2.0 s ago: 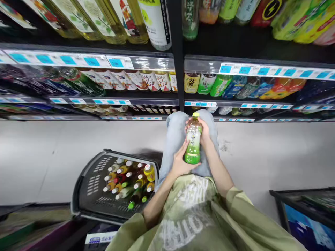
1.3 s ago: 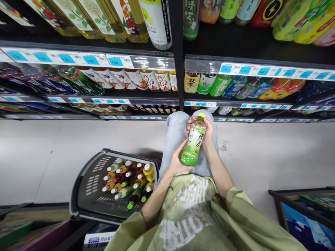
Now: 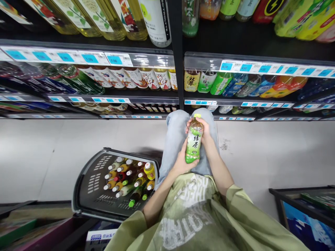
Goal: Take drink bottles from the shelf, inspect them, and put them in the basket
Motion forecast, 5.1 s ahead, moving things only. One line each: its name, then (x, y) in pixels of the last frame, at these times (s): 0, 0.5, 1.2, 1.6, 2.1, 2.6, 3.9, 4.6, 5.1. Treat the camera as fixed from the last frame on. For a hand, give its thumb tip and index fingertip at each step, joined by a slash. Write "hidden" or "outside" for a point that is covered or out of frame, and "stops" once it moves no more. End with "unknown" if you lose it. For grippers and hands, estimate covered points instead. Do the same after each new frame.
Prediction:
green tea bottle with lime cap: (194, 140) (194, 140) (193, 140) (193, 140) (193, 140) (194, 140) (190, 145) (162, 166) (154, 176)
left hand: (199, 160)/(188, 137) (198, 159)/(188, 137) (198, 159)/(188, 137) (198, 159)/(188, 136) (197, 159)/(186, 135) (190, 156)/(188, 135) (191, 151)/(195, 148) (151, 164)/(155, 156) (128, 179)/(123, 186)
right hand: (194, 114)/(192, 121) (194, 116)/(193, 120) (193, 115)/(193, 121) (193, 116)/(193, 121) (193, 117)/(192, 121) (197, 116)/(195, 121) (188, 121)/(187, 125) (181, 166)/(175, 155) (178, 172)/(176, 155)

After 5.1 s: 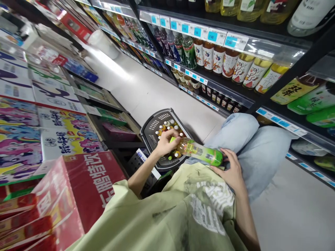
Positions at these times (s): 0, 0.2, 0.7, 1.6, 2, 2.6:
green tea bottle with lime cap: (199, 151) (176, 140) (172, 147) (177, 142) (180, 142) (184, 143)
left hand: (181, 138)/(175, 140) (169, 134)/(164, 136) (169, 141)/(166, 142) (179, 138)/(178, 135) unknown
right hand: (212, 163)/(219, 149) (220, 157)/(220, 153) (220, 157)/(219, 154) (220, 153)/(218, 150) (220, 152)/(218, 150) (223, 151)/(221, 149)

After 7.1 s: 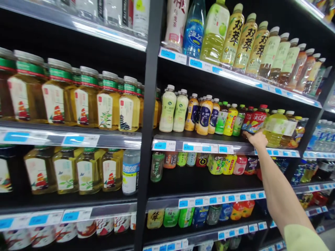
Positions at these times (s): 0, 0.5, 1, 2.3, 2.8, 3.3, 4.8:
red-label iced tea bottle: (255, 122) (235, 176) outside outside outside outside outside

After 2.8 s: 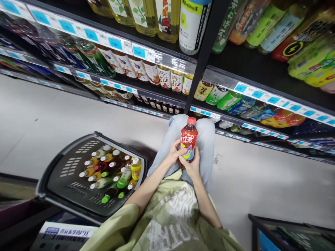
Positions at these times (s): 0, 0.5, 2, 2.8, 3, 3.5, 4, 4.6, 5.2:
red-label iced tea bottle: (188, 142) (191, 142) (190, 141) (183, 146) (185, 147) (187, 148) stops
left hand: (187, 150)/(188, 142) (187, 143)/(190, 134) (187, 143)/(189, 132) (185, 147)/(184, 137) (188, 150)/(185, 138) (186, 144)/(185, 130) (188, 149)/(184, 127) stops
right hand: (179, 156)/(187, 148) (189, 152)/(188, 147) (197, 145)/(188, 142) (189, 147)/(183, 151) (182, 154)/(183, 151) (188, 150)/(184, 147) (189, 148)/(185, 147) stops

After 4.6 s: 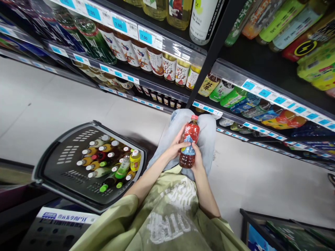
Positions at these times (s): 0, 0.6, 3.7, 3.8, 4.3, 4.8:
red-label iced tea bottle: (189, 142) (190, 142) (176, 155) (168, 161) (160, 181) (140, 184)
right hand: (190, 142)/(187, 142) (192, 140)/(186, 140) (172, 163)/(171, 157) (168, 168)/(167, 160) (170, 162)/(164, 162) (170, 159)/(165, 160)

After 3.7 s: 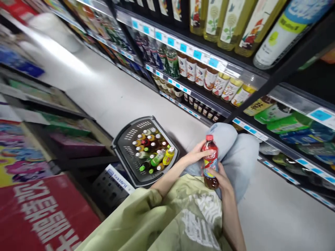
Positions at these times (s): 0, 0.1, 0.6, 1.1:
red-label iced tea bottle: (210, 162) (203, 165) (192, 180) (178, 175)
right hand: (207, 168)/(204, 162) (201, 171)/(200, 164) stops

